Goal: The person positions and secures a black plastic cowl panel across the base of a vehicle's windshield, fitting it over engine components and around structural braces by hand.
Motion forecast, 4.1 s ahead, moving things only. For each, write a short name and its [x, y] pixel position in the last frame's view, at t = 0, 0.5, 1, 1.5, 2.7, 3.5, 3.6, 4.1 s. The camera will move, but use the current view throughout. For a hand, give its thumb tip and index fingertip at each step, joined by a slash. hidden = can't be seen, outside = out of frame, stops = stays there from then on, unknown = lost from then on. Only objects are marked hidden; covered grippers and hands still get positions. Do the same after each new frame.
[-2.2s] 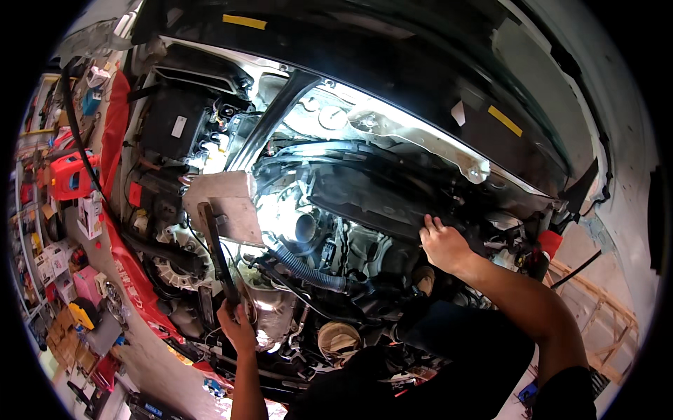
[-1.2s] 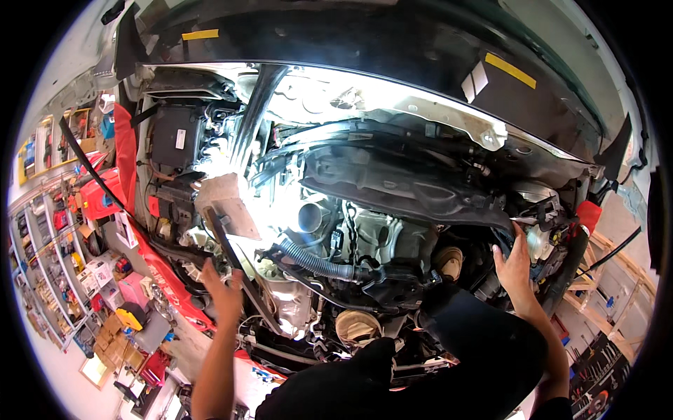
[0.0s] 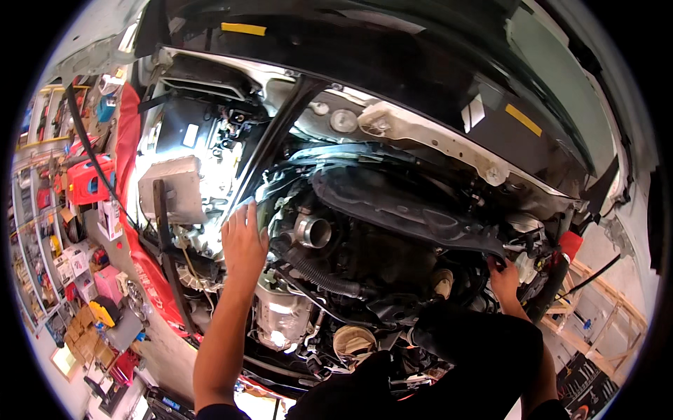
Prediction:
black plastic cowl panel: [394, 210] [402, 213] [409, 205] [413, 209] [418, 190] [419, 190] [418, 190] [399, 186]
left hand: [260, 229]/[250, 203] [259, 225]/[254, 219] [250, 219]/[245, 206] [262, 229]/[250, 222] [282, 205]/[265, 204] [282, 192]/[262, 195] [281, 194]/[263, 197] [278, 185]/[264, 185]
right hand: [490, 260]/[493, 260] [503, 273]/[508, 268] [508, 264]/[511, 266] [506, 266]/[509, 270] [510, 268]/[512, 275] [522, 258]/[531, 251] [522, 254]/[532, 246] [419, 207]/[415, 183]

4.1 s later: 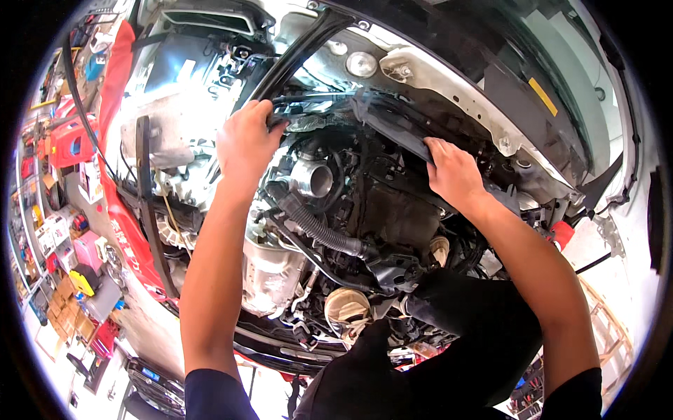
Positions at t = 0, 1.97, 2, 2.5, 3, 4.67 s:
black plastic cowl panel: [415, 139] [408, 151] [403, 147] [415, 176] [401, 188] [363, 194]
metal work light with handle: [158, 131] [321, 226] [305, 217] [302, 121] [314, 123] [328, 43]
left hand: [283, 124]/[267, 121] [279, 291]/[259, 280] [269, 288]/[245, 278] [254, 228]/[220, 217] [277, 206]/[239, 193] [283, 89]/[268, 68]
right hand: [429, 165]/[429, 140] [421, 182]/[415, 162] [421, 187]/[414, 165] [429, 201]/[424, 164] [419, 211]/[414, 186] [406, 152]/[402, 153]

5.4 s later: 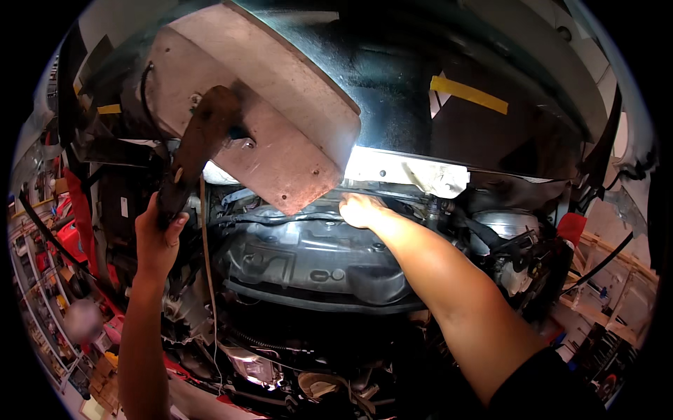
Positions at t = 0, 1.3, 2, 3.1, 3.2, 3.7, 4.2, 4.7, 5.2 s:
black plastic cowl panel: [318, 265] [345, 240] [360, 245] stops
metal work light with handle: [250, 113] [140, 288] [178, 128] [250, 82] [259, 86] [300, 86] [310, 68] [324, 65] [324, 71]
left hand: [181, 210]/[175, 201] [154, 335]/[157, 321] [143, 253]/[139, 216] [162, 174]/[137, 144] [166, 174]/[140, 142] [220, 174]/[199, 131] [210, 157]/[193, 133] [224, 157]/[208, 137] [224, 159]/[207, 141]
right hand: [340, 200]/[346, 195] [344, 291]/[337, 254] [417, 193]/[425, 196] [407, 200]/[414, 204] [409, 199]/[416, 203] [414, 195]/[426, 194] [410, 196]/[429, 190] [417, 199]/[421, 207] [414, 201]/[417, 204]

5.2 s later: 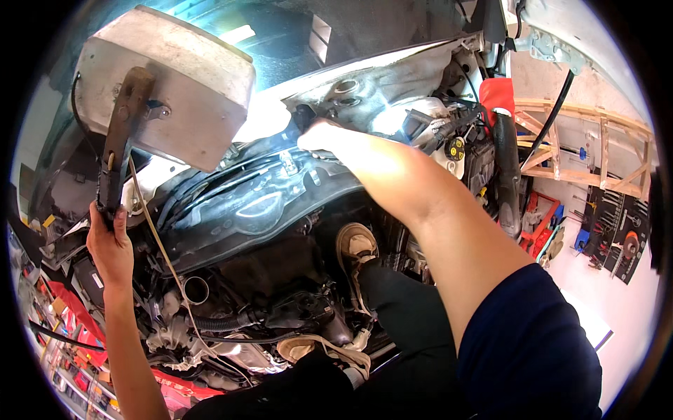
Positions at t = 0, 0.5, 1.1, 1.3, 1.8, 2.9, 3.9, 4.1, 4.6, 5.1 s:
black plastic cowl panel: [247, 212] [234, 218] [215, 178] [222, 180] [221, 188] [202, 199] [227, 192] [237, 195] stops
metal work light with handle: [163, 92] [104, 337] [158, 339] [177, 351] [179, 371] [102, 349] stops
left hand: [116, 205]/[104, 200] [164, 376]/[155, 369] [222, 364]/[217, 362] [236, 368]/[240, 369] [240, 390]/[246, 390] [141, 284]/[131, 284] [145, 286]/[136, 295] [146, 293]/[139, 302] [150, 300]/[143, 310] [149, 299]/[144, 311]
right hand: [307, 145]/[314, 145] [247, 258]/[227, 222] [254, 198]/[244, 190] [264, 199]/[249, 185] [263, 210]/[237, 195] [259, 194]/[237, 175] [370, 161]/[374, 115] [371, 158]/[367, 140] stops

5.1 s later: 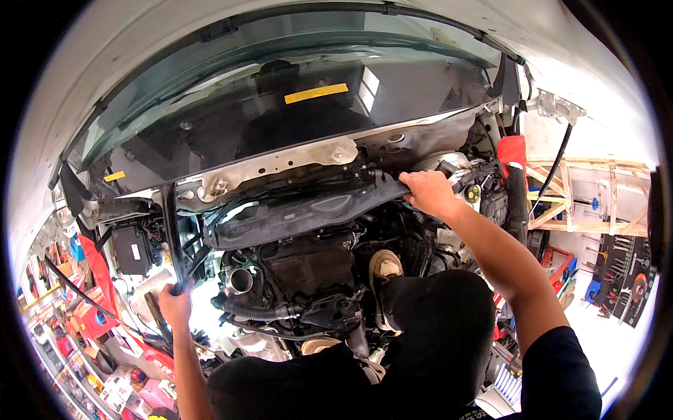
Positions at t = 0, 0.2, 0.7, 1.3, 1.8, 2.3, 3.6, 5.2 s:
black plastic cowl panel: [298, 212] [299, 216] [293, 212] [299, 216] [302, 219] [302, 221] [314, 231] [314, 238]
left hand: [190, 281]/[180, 292] [193, 281]/[181, 289] [207, 238]/[196, 225] [229, 220]/[224, 211] [230, 223]/[224, 208] [217, 234]/[213, 236] [263, 214]/[259, 212] [277, 208]/[275, 201]
right hand: [407, 195]/[407, 182] [410, 199]/[407, 184] [402, 191]/[398, 178] [406, 199]/[399, 183] [404, 203]/[401, 186] [407, 206]/[404, 192] [409, 232]/[397, 211] [416, 229]/[403, 208]

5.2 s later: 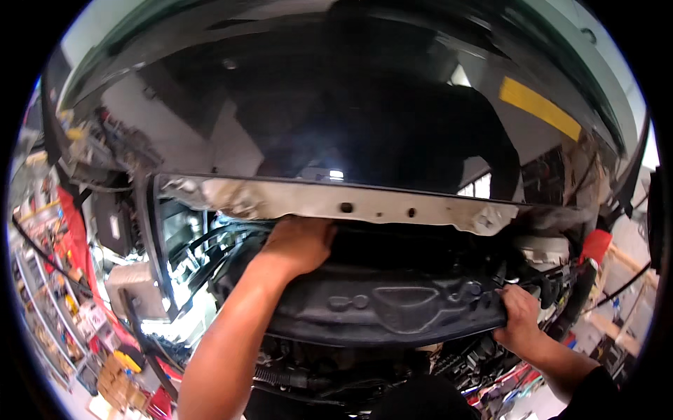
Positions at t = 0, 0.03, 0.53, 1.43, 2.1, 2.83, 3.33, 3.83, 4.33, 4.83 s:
black plastic cowl panel: [373, 297] [373, 299] [379, 308] [383, 312] [384, 306] [400, 288] [402, 273] [379, 272] [385, 245] [378, 243]
black wrapped wiring harness: [551, 296] [551, 296] [551, 296] [551, 296] [551, 296] [551, 296] [548, 290] [545, 284] [542, 279] [583, 266]
left hand: [331, 230]/[330, 214] [330, 228]/[330, 213] [334, 234]/[334, 226] [357, 240]/[359, 216] [345, 246]/[345, 217] [294, 306]/[301, 292] [329, 280]/[325, 265] [337, 281]/[264, 275] [340, 260]/[307, 239] [328, 255]/[317, 248]
right hand: [497, 322]/[499, 296] [497, 324]/[499, 297] [490, 344]/[495, 306] [490, 348]/[494, 304] [489, 344]/[492, 303] [488, 311]/[499, 289] [516, 272]/[522, 251] [501, 277]/[508, 254] [543, 283]/[565, 259] [578, 276]/[586, 262]

